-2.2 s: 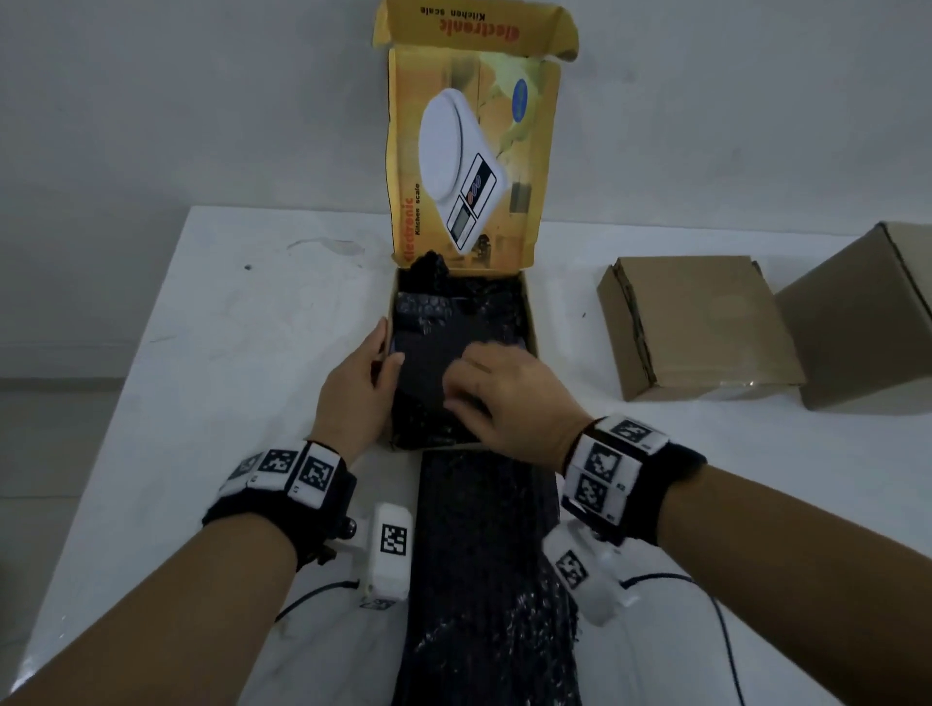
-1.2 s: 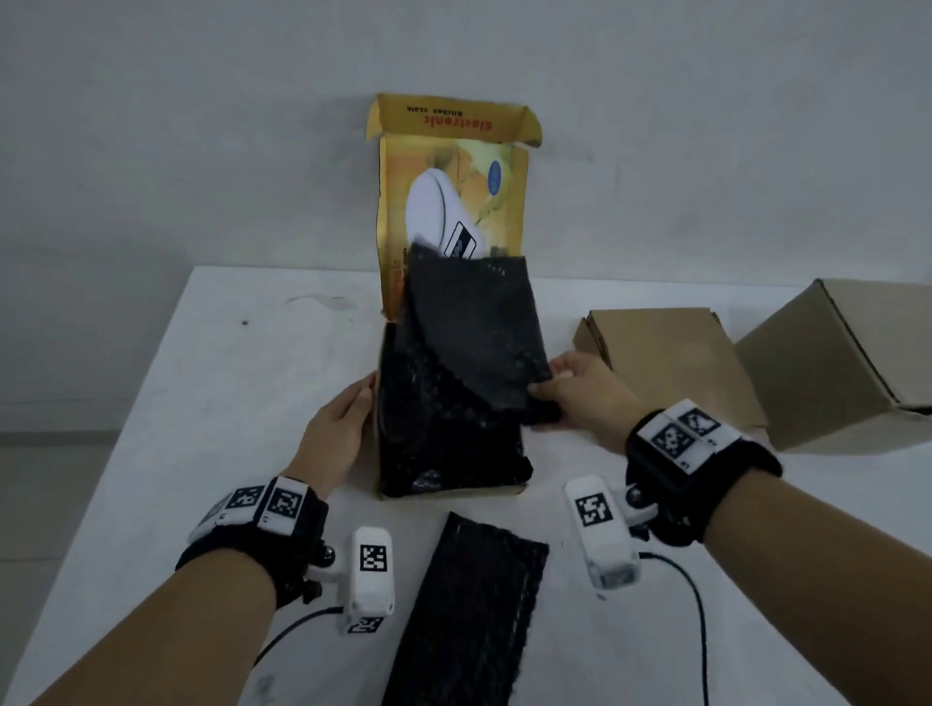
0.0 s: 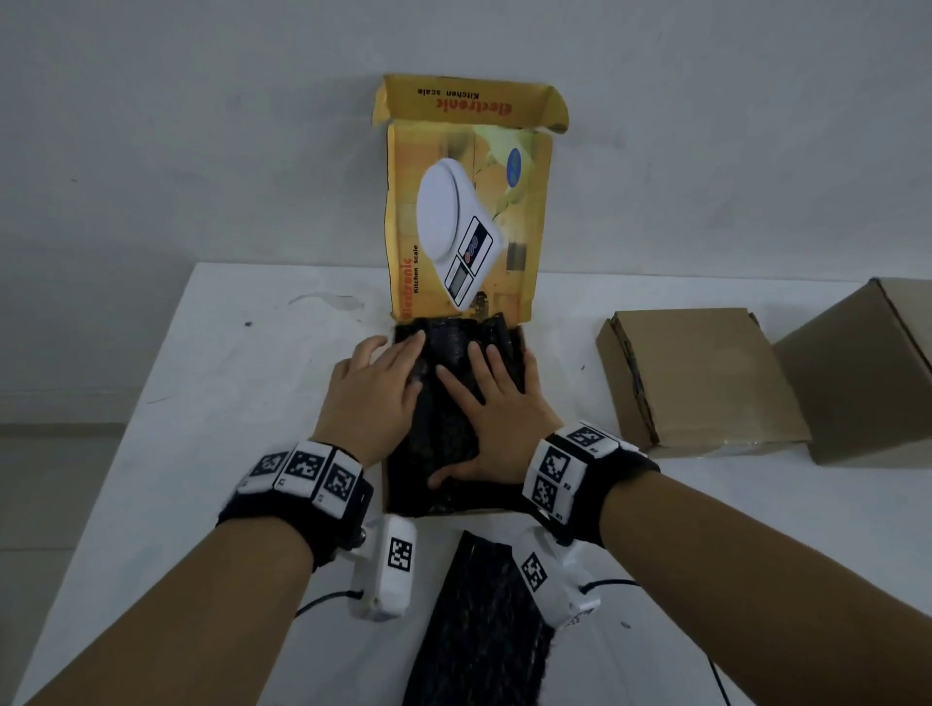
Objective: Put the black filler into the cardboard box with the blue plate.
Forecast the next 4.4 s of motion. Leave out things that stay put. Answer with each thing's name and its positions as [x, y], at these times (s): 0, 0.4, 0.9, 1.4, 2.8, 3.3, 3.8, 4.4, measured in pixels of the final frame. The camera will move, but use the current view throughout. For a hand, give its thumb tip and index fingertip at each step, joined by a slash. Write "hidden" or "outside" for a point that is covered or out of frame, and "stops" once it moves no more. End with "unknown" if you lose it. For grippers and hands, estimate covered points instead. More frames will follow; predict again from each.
black bubble wrap sheet: [481, 626] [481, 626] [481, 626] [481, 626] [477, 406] [458, 406] [459, 414] [455, 413]
left hand: [416, 376]/[420, 329] [417, 359]/[420, 333] [436, 371]/[422, 333] [427, 494]/[423, 343] [390, 376]/[389, 355] [395, 375]/[398, 360] [398, 364]/[392, 359] [384, 361]/[392, 317]
right hand: [428, 477]/[443, 362] [507, 470]/[495, 425] [530, 497]/[518, 459] [510, 486]/[491, 350] [523, 409]/[548, 415] [506, 407]/[524, 400] [502, 399]/[535, 402] [469, 416]/[464, 387]

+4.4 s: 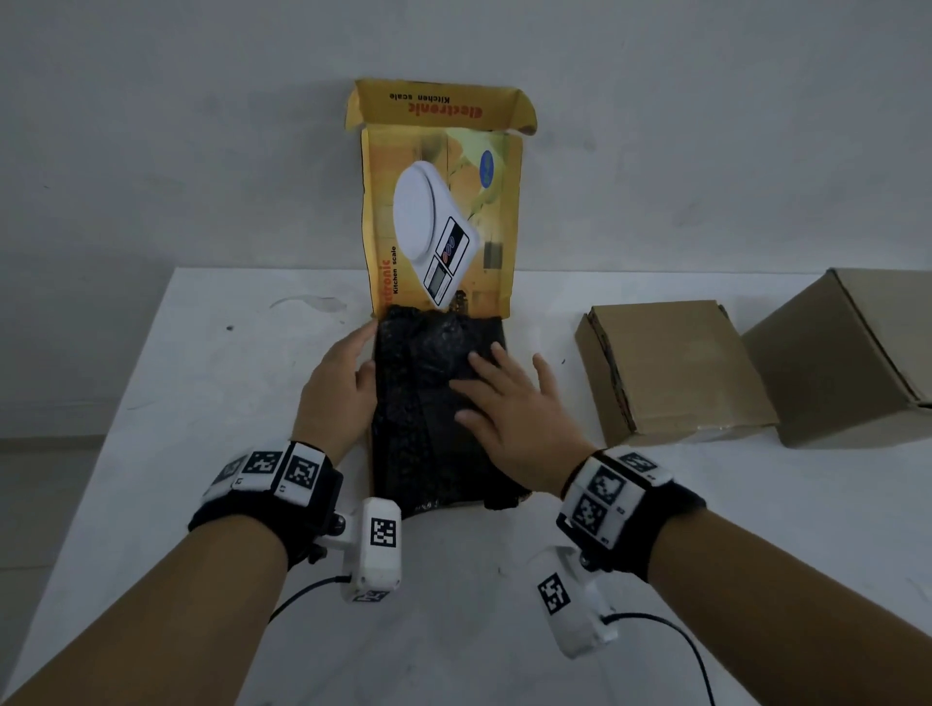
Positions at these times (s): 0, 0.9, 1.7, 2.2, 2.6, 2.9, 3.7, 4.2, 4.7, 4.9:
cardboard box with yellow printed inner lid: [443, 410] [443, 410] [443, 410] [443, 410] [446, 400] [447, 407] [446, 424] [451, 440] [444, 427] [444, 424]
left hand: [368, 360]/[376, 317] [377, 373]/[387, 338] [398, 382]/[382, 337] [394, 386]/[381, 339] [359, 359]/[380, 339] [366, 313]/[385, 322] [400, 384]/[387, 346] [416, 430]/[379, 372] [422, 450]/[375, 377] [427, 451]/[374, 369]
right hand: [453, 410]/[448, 383] [453, 459]/[436, 398] [427, 399]/[453, 323] [450, 320]/[489, 265] [506, 274]/[492, 281] [510, 347]/[497, 328] [507, 404]/[525, 428] [503, 450]/[529, 423] [466, 508]/[470, 432] [465, 508]/[473, 429]

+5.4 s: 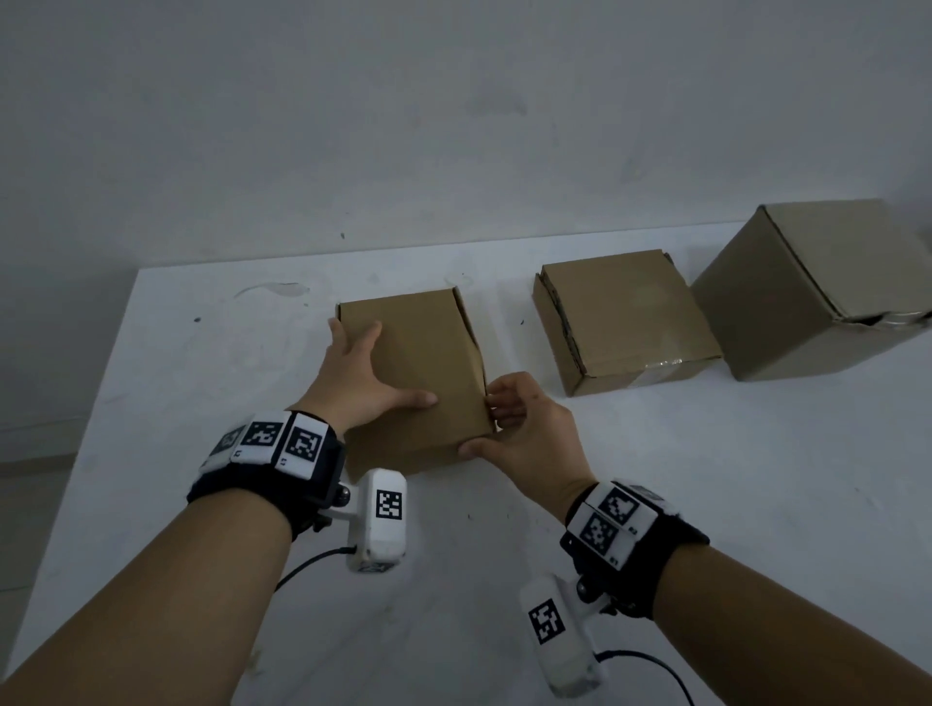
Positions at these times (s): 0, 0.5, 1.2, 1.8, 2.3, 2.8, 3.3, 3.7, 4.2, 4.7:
right hand: [459, 449]/[489, 395] [472, 375]/[475, 381] [476, 470]/[496, 448] [483, 480]/[501, 445] [481, 474]/[503, 437] [484, 479]/[506, 432] [481, 472]/[502, 430] [486, 466]/[496, 422] [481, 456]/[493, 421] [479, 459]/[498, 427]

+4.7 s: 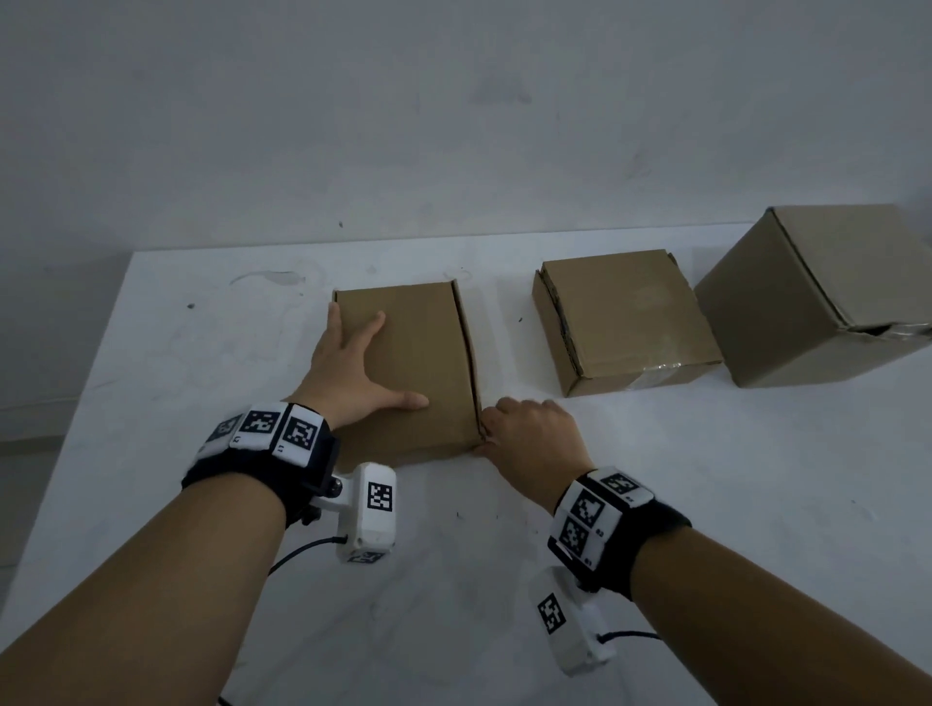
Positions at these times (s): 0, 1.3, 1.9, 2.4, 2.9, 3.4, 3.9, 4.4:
left hand: [426, 400]/[381, 313] [322, 440]/[325, 435] [326, 438]/[329, 446] [329, 443]/[332, 454] [346, 472]/[329, 351] [345, 418]/[336, 348] [379, 362]/[340, 331] [379, 364]/[336, 335]
right hand: [470, 457]/[490, 424] [385, 450]/[364, 372] [382, 450]/[365, 373] [383, 451]/[365, 374] [395, 464]/[370, 369] [429, 458]/[457, 330] [431, 445]/[465, 351] [373, 447]/[433, 332]

